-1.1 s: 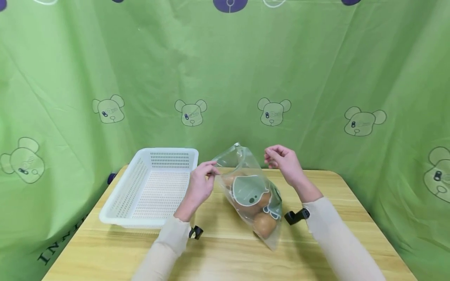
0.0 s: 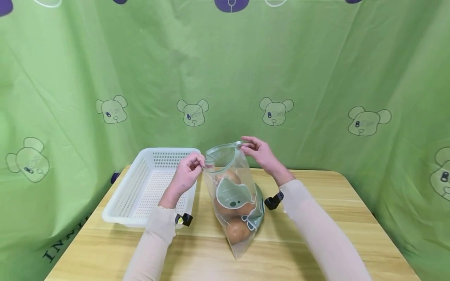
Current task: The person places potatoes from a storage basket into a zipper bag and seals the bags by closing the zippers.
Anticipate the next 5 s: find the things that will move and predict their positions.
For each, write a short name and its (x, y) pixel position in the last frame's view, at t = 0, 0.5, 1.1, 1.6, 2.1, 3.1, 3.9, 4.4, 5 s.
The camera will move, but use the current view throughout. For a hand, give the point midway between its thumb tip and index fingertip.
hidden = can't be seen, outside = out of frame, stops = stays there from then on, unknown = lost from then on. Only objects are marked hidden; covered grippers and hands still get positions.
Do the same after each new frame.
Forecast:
left hand: (214, 167) (208, 160) (205, 154) (210, 148) (205, 147) (259, 148) (282, 148) (282, 149) (279, 150)
right hand: (253, 143) (263, 143) (282, 142) (288, 151) (289, 155) (288, 150) (287, 150) stops

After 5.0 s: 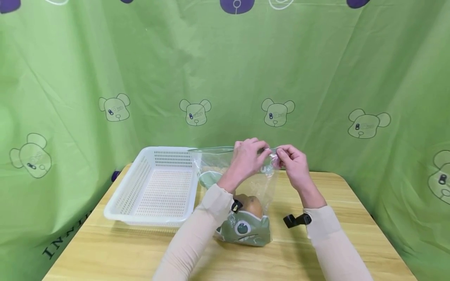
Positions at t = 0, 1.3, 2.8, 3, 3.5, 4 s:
clear zipper bag with green monster print, containing potatoes: (239, 195) (243, 195) (248, 192) (247, 191) (247, 185) (246, 180)
left hand: (281, 151) (244, 151) (222, 144) (223, 143) (225, 139) (223, 135)
right hand: (287, 150) (295, 150) (297, 145) (295, 145) (292, 140) (290, 138)

